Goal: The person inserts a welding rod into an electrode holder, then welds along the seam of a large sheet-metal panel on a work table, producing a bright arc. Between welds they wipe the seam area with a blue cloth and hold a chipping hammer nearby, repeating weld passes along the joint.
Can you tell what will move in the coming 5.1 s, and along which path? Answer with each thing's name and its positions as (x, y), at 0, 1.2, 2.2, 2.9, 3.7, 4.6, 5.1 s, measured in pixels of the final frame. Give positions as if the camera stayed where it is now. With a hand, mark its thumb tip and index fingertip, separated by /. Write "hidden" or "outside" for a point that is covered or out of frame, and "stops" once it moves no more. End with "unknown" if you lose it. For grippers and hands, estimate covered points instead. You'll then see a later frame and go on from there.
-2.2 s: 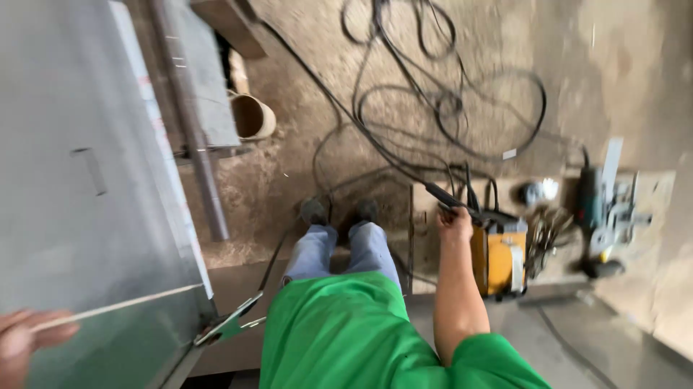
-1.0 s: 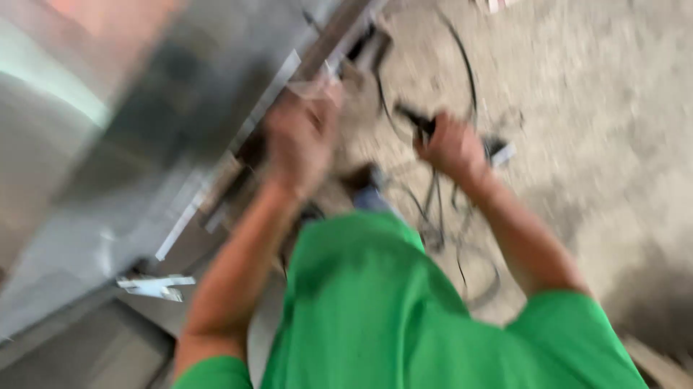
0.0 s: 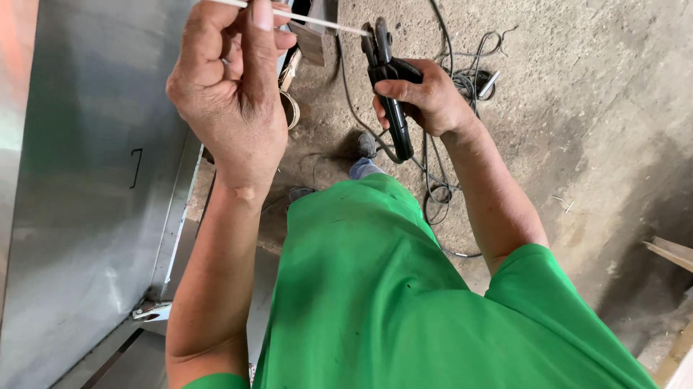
thin welding rod: (265, 10) (227, 29) hidden hidden (242, 155) (231, 133) (283, 193)
black electrode holder with cable: (389, 86) (386, 77) outside hidden outside (290, 55) (355, 159)
left hand: (263, 7)/outside (359, 31)/(354, 12) outside outside (508, 141)/(513, 142) (452, 319)/(452, 321) (460, 323)/(464, 322)
right hand: (382, 87)/(379, 86) (379, 82)/(374, 72) outside unknown

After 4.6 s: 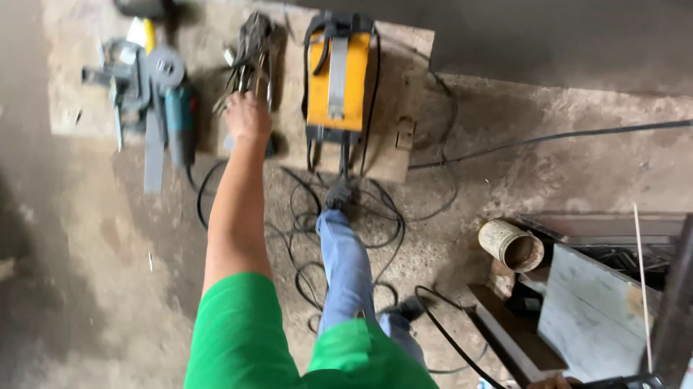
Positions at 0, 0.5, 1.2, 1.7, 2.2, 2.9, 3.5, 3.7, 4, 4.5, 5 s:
thin welding rod: (643, 287) (622, 283) outside outside outside outside outside outside outside hidden hidden
black electrode holder with cable: (612, 383) (588, 377) outside outside outside outside outside outside outside outside outside
metal locking pliers: (251, 56) (250, 50) outside outside outside outside outside outside outside outside outside
left hand: (258, 108)/(250, 99) (227, 92)/(220, 93) outside outside outside outside outside outside outside outside outside
right hand: (577, 385)/(574, 378) (548, 357)/(552, 363) outside outside outside outside outside outside outside outside outside

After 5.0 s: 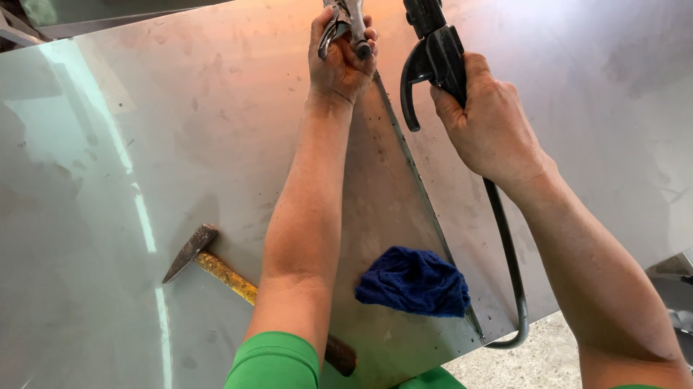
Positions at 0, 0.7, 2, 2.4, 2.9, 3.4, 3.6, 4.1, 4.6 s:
black electrode holder with cable: (444, 65) (442, 64) (491, 4) (493, 4) (377, 32) (489, 10) (470, 9) (475, 16) (532, 20)
metal locking pliers: (349, 19) (349, 21) (348, 19) (351, 19) (333, 34) (350, 22) stops
right hand: (438, 84)/(451, 73) (437, 84)/(448, 79) outside/(483, 24) outside/(483, 15) (406, 32)/(425, 37) outside/(492, 30) outside/(468, 41) outside/(470, 46) outside/(508, 6)

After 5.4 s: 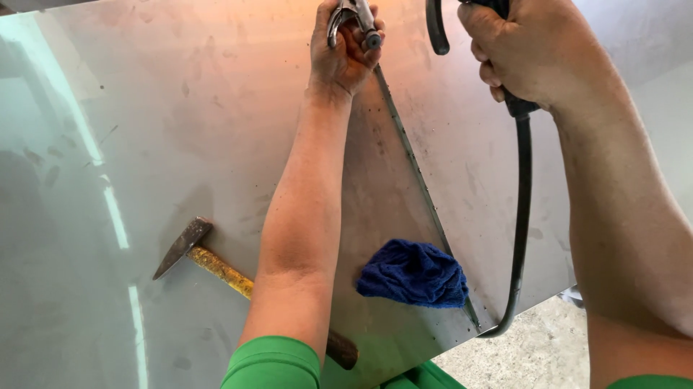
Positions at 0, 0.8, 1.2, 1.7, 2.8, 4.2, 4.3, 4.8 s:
black electrode holder with cable: (489, 22) (497, 26) (500, 28) (504, 31) (503, 33) (586, 68) (596, 85) outside
metal locking pliers: (353, 16) (354, 19) (353, 20) (353, 21) (354, 22) (346, 11) (347, 11) (341, 64)
left hand: outside/(370, 6) outside/(367, 7) (328, 3)/(370, 10) outside/(368, 10) (329, 1)/(364, 11) outside/(370, 5) outside/(373, 8) (337, 57)/(350, 81)
right hand: (473, 7)/(479, 49) (471, 3)/(481, 46) (487, 19)/(482, 37) (482, 1)/(487, 49) (479, 11)/(485, 48) (561, 64)/(563, 74) (570, 80)/(572, 92) (668, 207)/(659, 213)

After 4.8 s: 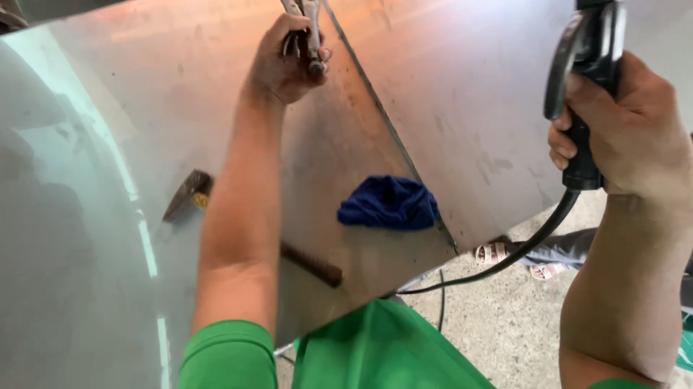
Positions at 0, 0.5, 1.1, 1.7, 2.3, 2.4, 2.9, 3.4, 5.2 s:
thin welding rod: hidden (686, 131) (354, 388) outside outside outside outside hidden hidden
black electrode holder with cable: (590, 70) (681, 254) (484, 229) outside outside outside outside (636, 245) (586, 193)
metal locking pliers: (305, 27) (98, 227) outside outside outside outside hidden hidden hidden
blue cloth: (389, 204) (389, 204) hidden hidden hidden hidden hidden (373, 211) (314, 73)
left hand: (301, 21)/(316, 42) (108, 221)/(124, 219) outside outside outside outside outside (401, 249)/(405, 228) (377, 102)/(373, 104)
right hand: (570, 78)/(568, 87) (674, 276)/(640, 239) (474, 223)/(472, 232) outside outside outside outside (617, 264)/(589, 251) (578, 191)/(561, 188)

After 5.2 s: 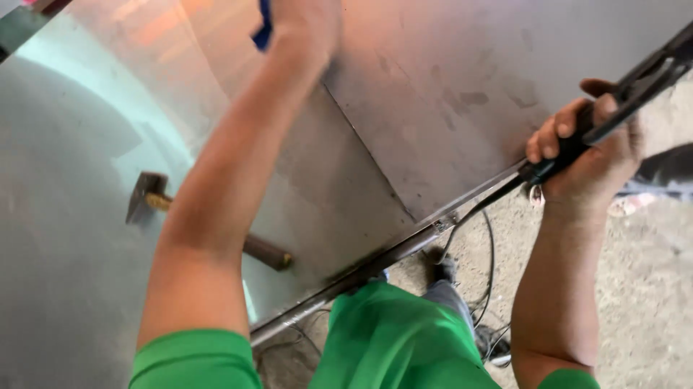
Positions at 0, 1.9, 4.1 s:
black electrode holder with cable: (617, 106) (652, 41) outside
blue cloth: (264, 26) (324, 29) outside
left hand: (342, 42)/(342, 45) (325, 54)/(326, 53) outside
right hand: (604, 105)/(580, 105) (635, 49)/(613, 55) outside

